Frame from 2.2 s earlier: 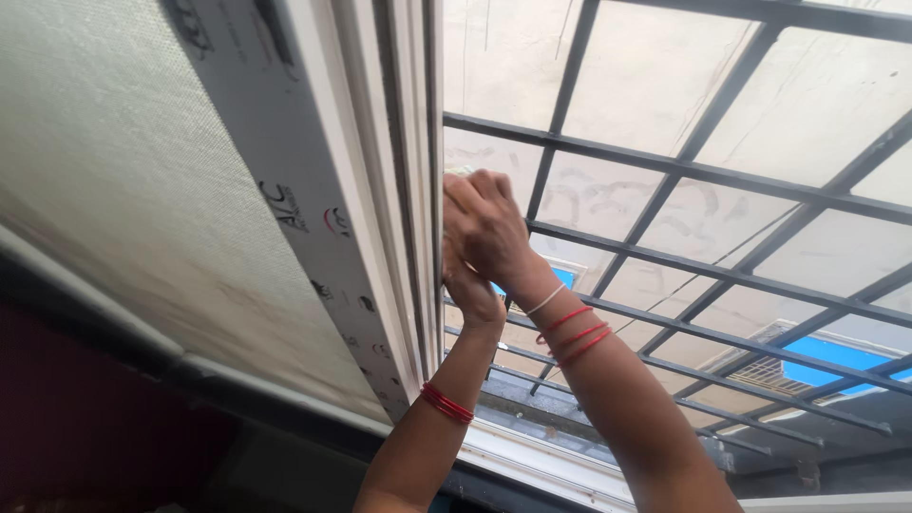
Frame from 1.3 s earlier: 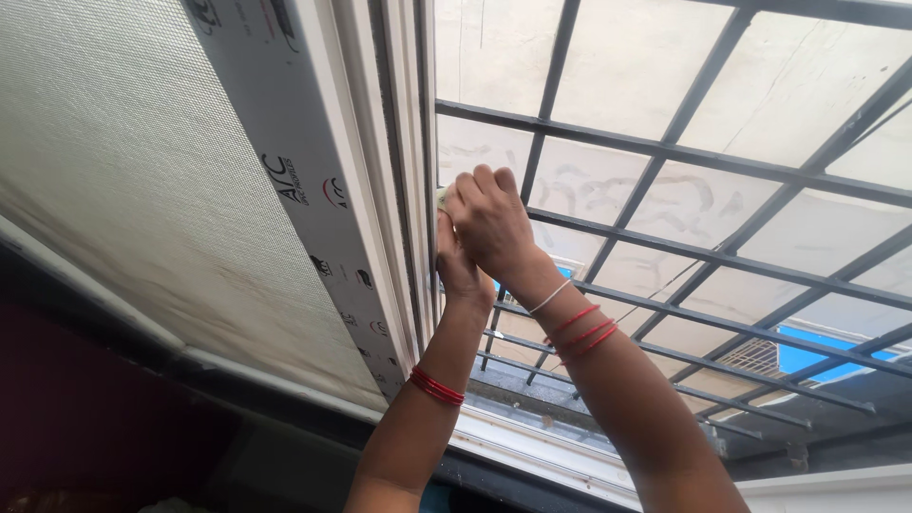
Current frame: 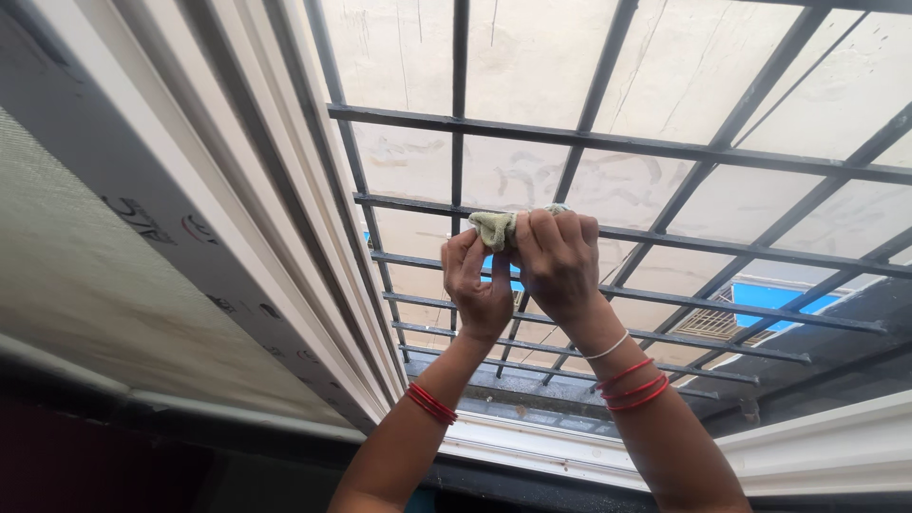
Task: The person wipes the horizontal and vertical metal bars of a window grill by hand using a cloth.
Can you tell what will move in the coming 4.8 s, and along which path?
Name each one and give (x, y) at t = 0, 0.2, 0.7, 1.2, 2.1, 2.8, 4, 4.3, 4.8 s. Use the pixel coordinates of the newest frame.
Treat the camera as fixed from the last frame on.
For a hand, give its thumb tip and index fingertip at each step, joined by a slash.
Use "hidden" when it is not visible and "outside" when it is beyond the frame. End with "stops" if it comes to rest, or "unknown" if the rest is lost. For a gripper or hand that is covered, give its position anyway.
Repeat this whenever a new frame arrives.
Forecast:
pale green cloth: (502, 228) (511, 233) (642, 242) (642, 242) (727, 165) (727, 193) (710, 230) (690, 233) (685, 258)
left hand: (502, 247)/(495, 230) (515, 249)/(504, 232) (627, 257)/(623, 243) (625, 255)/(624, 240) (695, 185)/(709, 149) (693, 186)/(694, 153) (678, 237)/(678, 217) (674, 241)/(674, 231) (657, 256)/(655, 240)
right hand: (511, 241)/(519, 216) (520, 245)/(531, 220) (630, 256)/(651, 255) (636, 249)/(654, 244) (705, 178)/(750, 174) (755, 205)/(750, 194) (708, 239)/(728, 221) (684, 230)/(688, 225) (696, 259)/(713, 238)

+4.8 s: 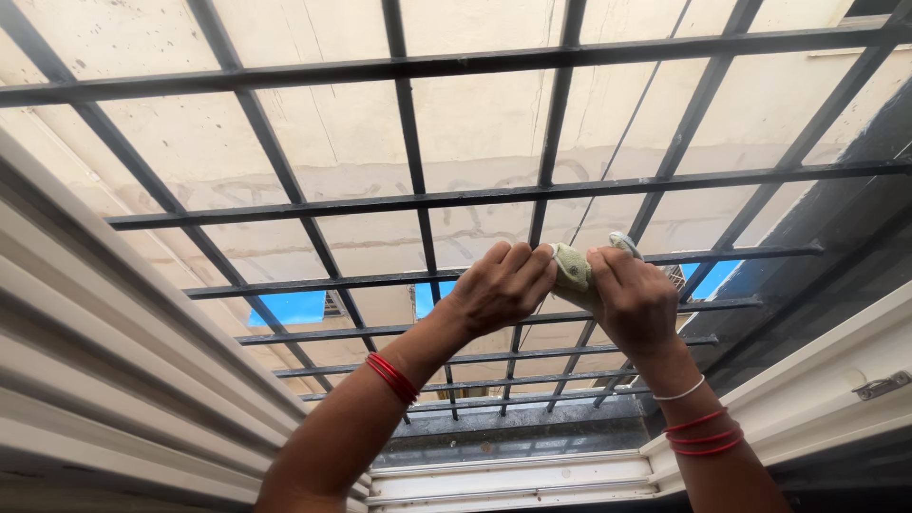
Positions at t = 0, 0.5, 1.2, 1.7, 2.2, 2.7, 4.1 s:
pale green cloth: (574, 274) (560, 279) (569, 276) (598, 254) (651, 261) (640, 254) (760, 237)
left hand: (550, 275)/(544, 261) (538, 280)/(534, 265) (549, 269)/(536, 265) (576, 260)/(577, 244) (614, 269)/(612, 257) (616, 262)/(618, 247) (730, 257)/(718, 251)
right hand: (585, 272)/(592, 251) (578, 275)/(581, 265) (581, 273)/(588, 264) (597, 262)/(614, 248) (682, 258)/(683, 239) (633, 260)/(649, 238) (755, 237)/(774, 221)

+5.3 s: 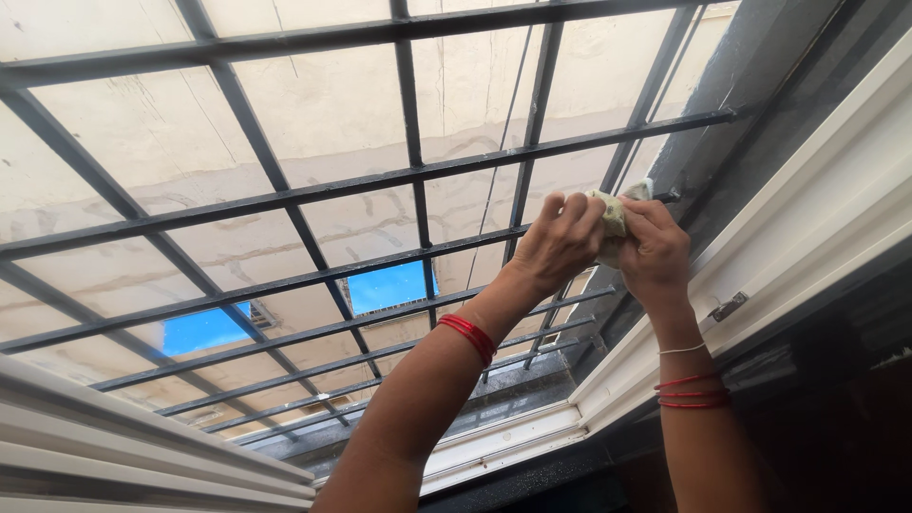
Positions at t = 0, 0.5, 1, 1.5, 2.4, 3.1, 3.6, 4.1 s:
pale green cloth: (611, 218) (646, 199) (645, 218) (605, 193) (512, 178) (527, 230) (447, 192) (453, 226)
left hand: (594, 233)/(581, 228) (619, 220)/(608, 220) (618, 223)/(620, 195) (575, 214)/(583, 212) (481, 185)/(486, 180) (508, 246)/(512, 236) (415, 199)/(416, 182) (434, 243)/(437, 240)
right hand: (625, 223)/(615, 201) (637, 211)/(659, 188) (651, 218)/(669, 202) (608, 192)/(605, 194) (529, 170)/(522, 158) (527, 236)/(536, 247) (456, 189)/(456, 181) (464, 224)/(466, 237)

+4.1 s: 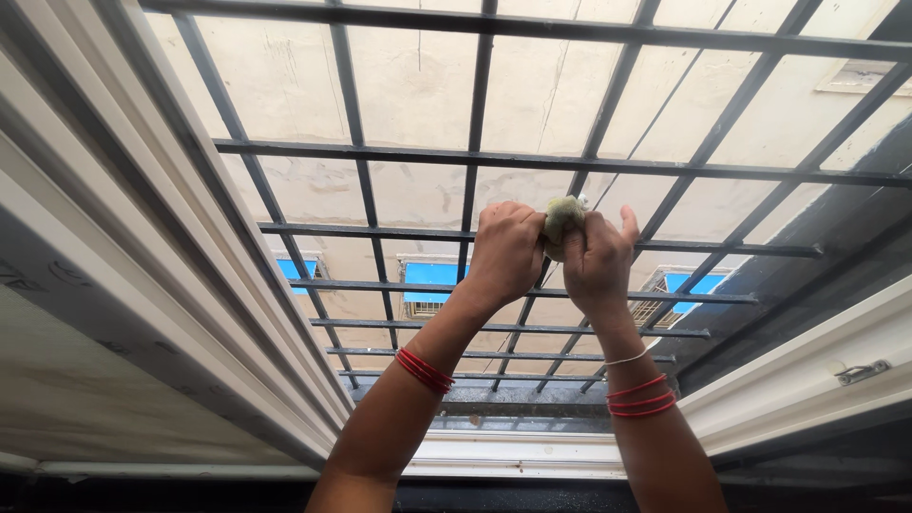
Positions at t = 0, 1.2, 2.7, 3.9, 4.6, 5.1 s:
pale green cloth: (563, 222) (464, 175) (459, 253) (284, 306) (292, 312) (303, 311)
left hand: (540, 234)/(543, 232) (437, 181)/(447, 158) (459, 266)/(446, 247) (312, 315)/(315, 302) (310, 313)/(305, 296) (337, 317)/(337, 305)
right hand: (576, 222)/(573, 236) (480, 173)/(472, 161) (461, 262)/(458, 241) (292, 310)/(293, 310) (302, 314)/(289, 302) (317, 321)/(303, 304)

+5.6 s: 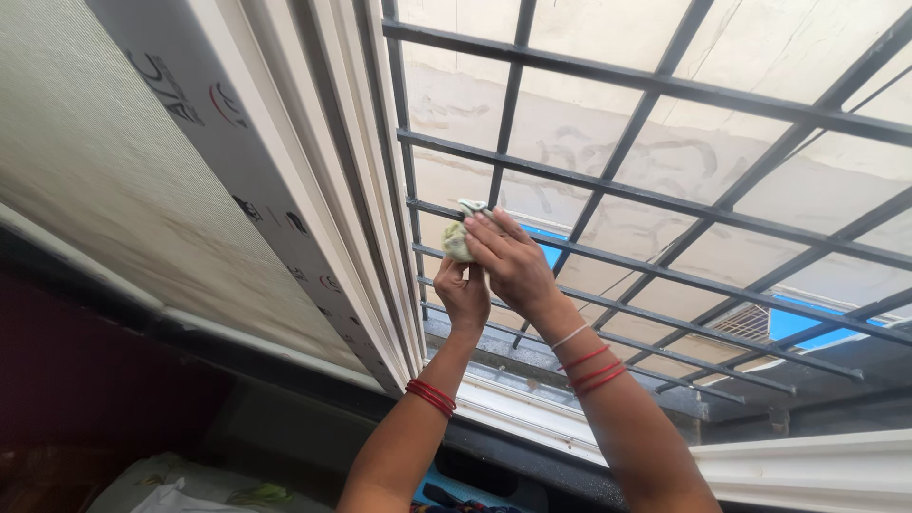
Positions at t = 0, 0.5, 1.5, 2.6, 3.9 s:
pale green cloth: (459, 238) (644, 211) (516, 477) (526, 475) (529, 494)
left hand: (478, 251)/(476, 245) (590, 214)/(590, 218) (487, 458)/(492, 436) (490, 448)/(504, 421) (499, 476)/(517, 450)
right hand: (479, 253)/(467, 238) (684, 224)/(675, 219) (530, 494)/(539, 475) (547, 479)/(558, 454) (555, 497)/(561, 489)

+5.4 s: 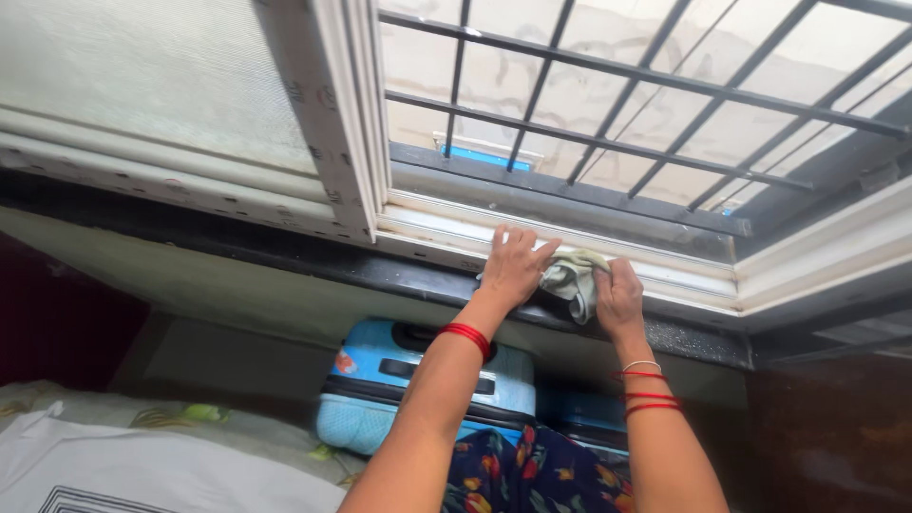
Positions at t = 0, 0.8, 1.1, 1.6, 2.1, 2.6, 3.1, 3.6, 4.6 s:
pale green cloth: (573, 279) (576, 277) (574, 270) (572, 267) (582, 256) (568, 231) (614, 127) (583, 120) outside
left hand: (551, 262)/(559, 241) (552, 267)/(558, 249) (552, 266)/(560, 244) (554, 260)/(564, 236) (548, 253)/(561, 226) (542, 227)/(543, 210) (582, 161)/(581, 145) (527, 99)/(520, 104) (417, 0)/(421, 7)
right hand: (598, 269)/(601, 270) (606, 263)/(610, 267) (603, 257)/(609, 260) (599, 244)/(606, 253) (601, 224)/(610, 233) (599, 212)/(604, 218) (654, 119)/(651, 101) (624, 125)/(615, 108) outside

